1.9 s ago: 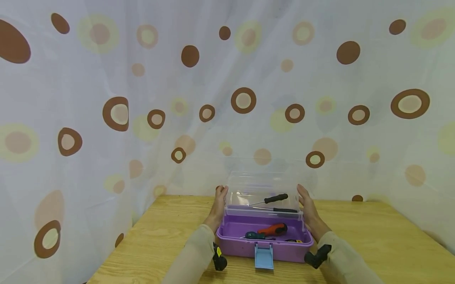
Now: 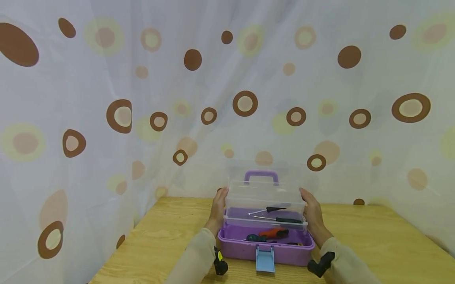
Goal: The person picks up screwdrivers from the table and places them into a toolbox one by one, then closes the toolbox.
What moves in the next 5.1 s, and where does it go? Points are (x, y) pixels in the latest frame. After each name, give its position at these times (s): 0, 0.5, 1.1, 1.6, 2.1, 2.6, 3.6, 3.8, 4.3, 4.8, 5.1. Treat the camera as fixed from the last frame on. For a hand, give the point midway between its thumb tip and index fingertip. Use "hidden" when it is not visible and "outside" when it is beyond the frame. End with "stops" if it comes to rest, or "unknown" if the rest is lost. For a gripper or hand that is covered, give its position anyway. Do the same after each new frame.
purple toolbox with clear lid: (265, 220) (265, 220) (265, 220) (266, 221) (265, 221) (265, 222) (266, 229) stops
left hand: (233, 186) (232, 188) (230, 189) (231, 191) (230, 189) (231, 193) (230, 202) (230, 205) (229, 208) (230, 213) (229, 215)
right hand: (304, 188) (304, 188) (307, 191) (308, 191) (311, 190) (310, 195) (306, 205) (307, 205) (308, 210) (309, 217) (308, 217)

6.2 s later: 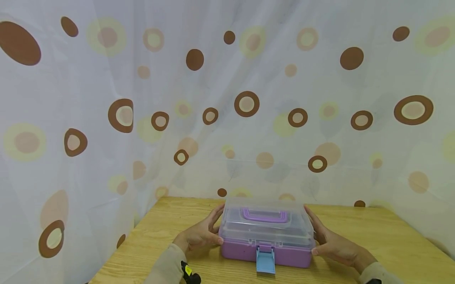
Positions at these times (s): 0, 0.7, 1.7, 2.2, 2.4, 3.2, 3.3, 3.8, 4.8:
left hand: (230, 218) (230, 217) (247, 210) (254, 220) (256, 222) (259, 229) (259, 230) (259, 232) (262, 235)
right hand: (309, 223) (309, 220) (318, 205) (306, 231) (296, 244) (279, 262) (279, 262) (278, 265) (272, 258)

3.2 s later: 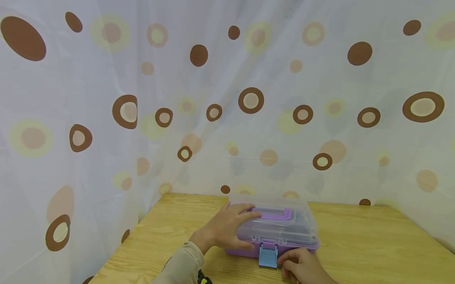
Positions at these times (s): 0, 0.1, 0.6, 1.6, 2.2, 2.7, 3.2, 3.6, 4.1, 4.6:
right hand: (283, 260) (282, 260) (281, 262) (276, 256) stops

